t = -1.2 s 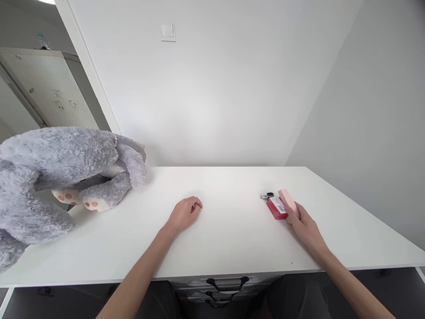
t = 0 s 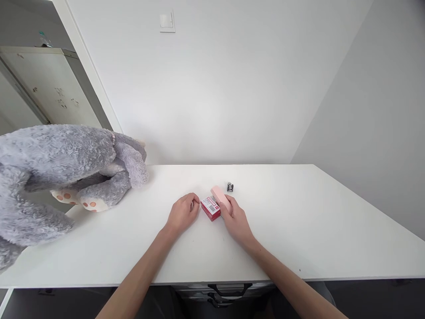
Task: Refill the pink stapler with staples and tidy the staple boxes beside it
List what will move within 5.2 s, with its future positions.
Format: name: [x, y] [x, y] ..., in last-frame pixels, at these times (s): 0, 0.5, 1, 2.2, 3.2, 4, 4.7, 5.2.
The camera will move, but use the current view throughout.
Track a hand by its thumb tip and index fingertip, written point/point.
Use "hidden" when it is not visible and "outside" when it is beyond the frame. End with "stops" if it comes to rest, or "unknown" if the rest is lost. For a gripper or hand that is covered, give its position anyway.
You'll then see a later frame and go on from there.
red and white staple box: [211, 206] [211, 206] [208, 205] [200, 200] [185, 196] [179, 198] [173, 201] [173, 201]
red and white staple box: hidden hidden hidden hidden hidden [195, 201] [188, 202] [182, 201]
black binder clip: [230, 187] [230, 187] [225, 188] hidden hidden [168, 193] stops
left hand: [194, 203]/[198, 206] [214, 218]/[211, 197] [211, 215]/[211, 199] [205, 207]/[206, 191] [187, 196]/[185, 195] [197, 202]/[195, 202] [211, 216]/[208, 208] [206, 208]/[206, 197]
right hand: [222, 202]/[220, 197] [235, 194]/[235, 188] [227, 179]/[223, 178] [212, 175]/[199, 182] [208, 199]/[202, 191] [212, 196]/[206, 187] stops

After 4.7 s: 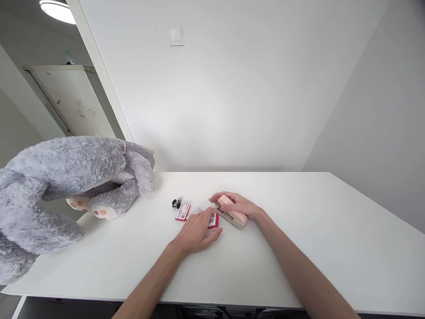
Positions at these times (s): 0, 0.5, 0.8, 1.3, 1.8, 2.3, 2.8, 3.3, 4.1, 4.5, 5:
pink stapler: [232, 212] [235, 212] [237, 215] [236, 212] [236, 211] [235, 210] [230, 208] [223, 210] [232, 208] stops
red and white staple box: [212, 221] [211, 214] [211, 216] [212, 216] [211, 215] [209, 216] [219, 236] stops
left hand: [220, 228]/[217, 219] [215, 218]/[215, 207] [217, 218]/[216, 209] [218, 218]/[215, 209] [210, 207]/[214, 203] [214, 210]/[213, 212] [221, 223]/[221, 219] [219, 215]/[210, 221] [220, 214]/[217, 214] [219, 214]/[218, 216] [227, 241]/[224, 227]
right hand: [222, 210]/[213, 199] [224, 209]/[217, 198] [225, 212]/[217, 202] [227, 210]/[219, 199] [226, 208]/[221, 200] [227, 209]/[224, 206] [226, 209]/[222, 204] [219, 212]/[215, 208] [239, 184]/[235, 185] [242, 187]/[240, 187] [243, 190]/[241, 188]

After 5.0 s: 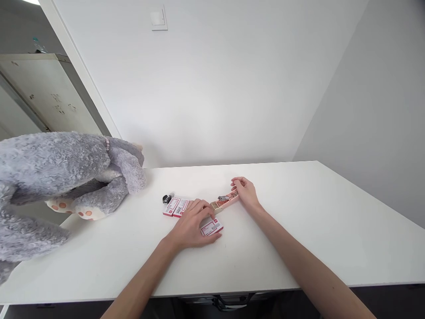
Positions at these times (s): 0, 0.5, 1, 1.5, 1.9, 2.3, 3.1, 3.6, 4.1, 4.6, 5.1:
red and white staple box: [211, 228] [212, 224] [207, 207] [201, 203] [203, 202] [210, 194] [210, 195] [210, 196] [212, 196] stops
left hand: [218, 234]/[215, 221] [217, 229]/[216, 220] [210, 212]/[206, 203] [206, 206]/[201, 198] [207, 207]/[204, 195] [204, 205]/[201, 193] [205, 204]/[200, 194] [206, 204]/[201, 195] [206, 205]/[202, 196] [207, 205]/[202, 197] [207, 205]/[205, 195]
right hand: [234, 183]/[233, 182] [235, 182]/[234, 181] [221, 190]/[218, 188] [216, 196]/[210, 199] [212, 196]/[207, 201] [221, 184]/[219, 188] [226, 184]/[225, 200] [231, 195]/[227, 200] [232, 197]/[225, 201] [229, 199]/[228, 201] [231, 197]/[232, 198]

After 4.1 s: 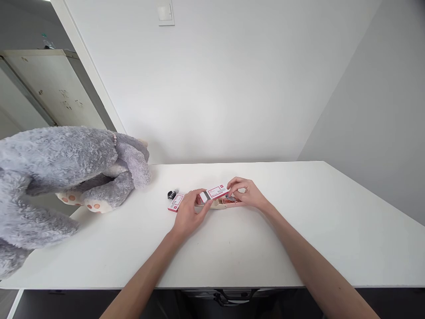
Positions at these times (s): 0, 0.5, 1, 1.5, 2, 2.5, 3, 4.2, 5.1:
red and white staple box: [216, 192] [216, 192] [218, 193] [218, 194] [226, 204] [227, 205] [218, 190] [221, 190] [218, 195]
left hand: [211, 201]/[206, 193] [211, 201]/[207, 193] [212, 201]/[210, 191] [212, 203]/[208, 194] [219, 213]/[211, 202] [221, 215]/[212, 202] [211, 199]/[202, 194] [204, 195]/[202, 195] [207, 199]/[203, 198]
right hand: [236, 194]/[229, 198] [233, 196]/[232, 198] [235, 194]/[236, 195] [236, 186]/[238, 186] [225, 196]/[225, 198] [225, 195]/[221, 201] [221, 188]/[217, 187] [221, 189]/[217, 188] [217, 198]/[211, 194]

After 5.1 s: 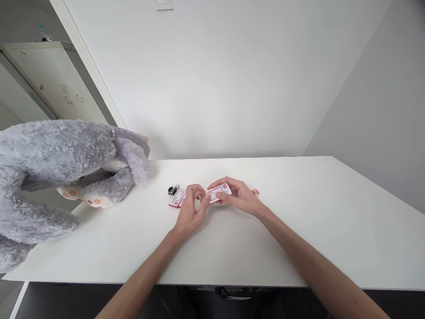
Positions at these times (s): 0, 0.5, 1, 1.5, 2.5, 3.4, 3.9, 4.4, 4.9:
pink stapler: [224, 203] [224, 203] [224, 203] [224, 203] [221, 186] [219, 188] [216, 192] [216, 193] [215, 197]
red and white staple box: [218, 192] [211, 187] [191, 184] [185, 187] stops
left hand: [208, 196]/[203, 194] [209, 194]/[204, 188] [190, 188]/[184, 183] [201, 193]/[202, 191] [205, 193]/[203, 186] [210, 198]/[207, 184] [212, 201]/[198, 177] [213, 203]/[205, 182] [214, 206]/[207, 182]
right hand: [217, 195]/[212, 190] [223, 183]/[219, 180] [234, 174]/[233, 175] [247, 172]/[245, 171] [252, 166]/[251, 163] [219, 189]/[214, 182] [216, 198]/[210, 186] [215, 200]/[214, 198] [213, 205]/[212, 201]

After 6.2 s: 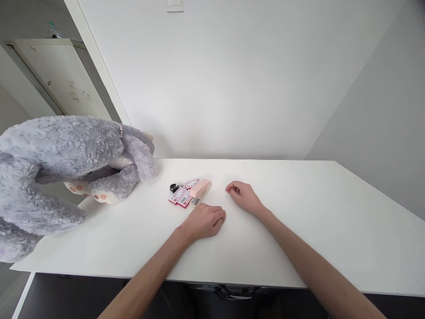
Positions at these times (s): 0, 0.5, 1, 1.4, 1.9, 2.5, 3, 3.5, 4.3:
pink stapler: [200, 190] [200, 190] [200, 190] [200, 190] [200, 190] [200, 190] [200, 190] [202, 189] [215, 193]
left hand: [217, 216]/[218, 224] [214, 214]/[218, 221] [214, 214]/[218, 222] [213, 214]/[218, 221] [214, 213]/[218, 221] [213, 214]/[218, 221] [208, 201]/[214, 205] [202, 190]/[194, 180] [218, 197]/[206, 192]
right hand: [233, 191]/[227, 193] [232, 191]/[227, 194] [232, 191]/[226, 194] [232, 191]/[227, 194] [232, 191]/[226, 194] [232, 191]/[227, 193] [232, 191]/[226, 194] [232, 192]/[227, 194] [228, 185]/[225, 184]

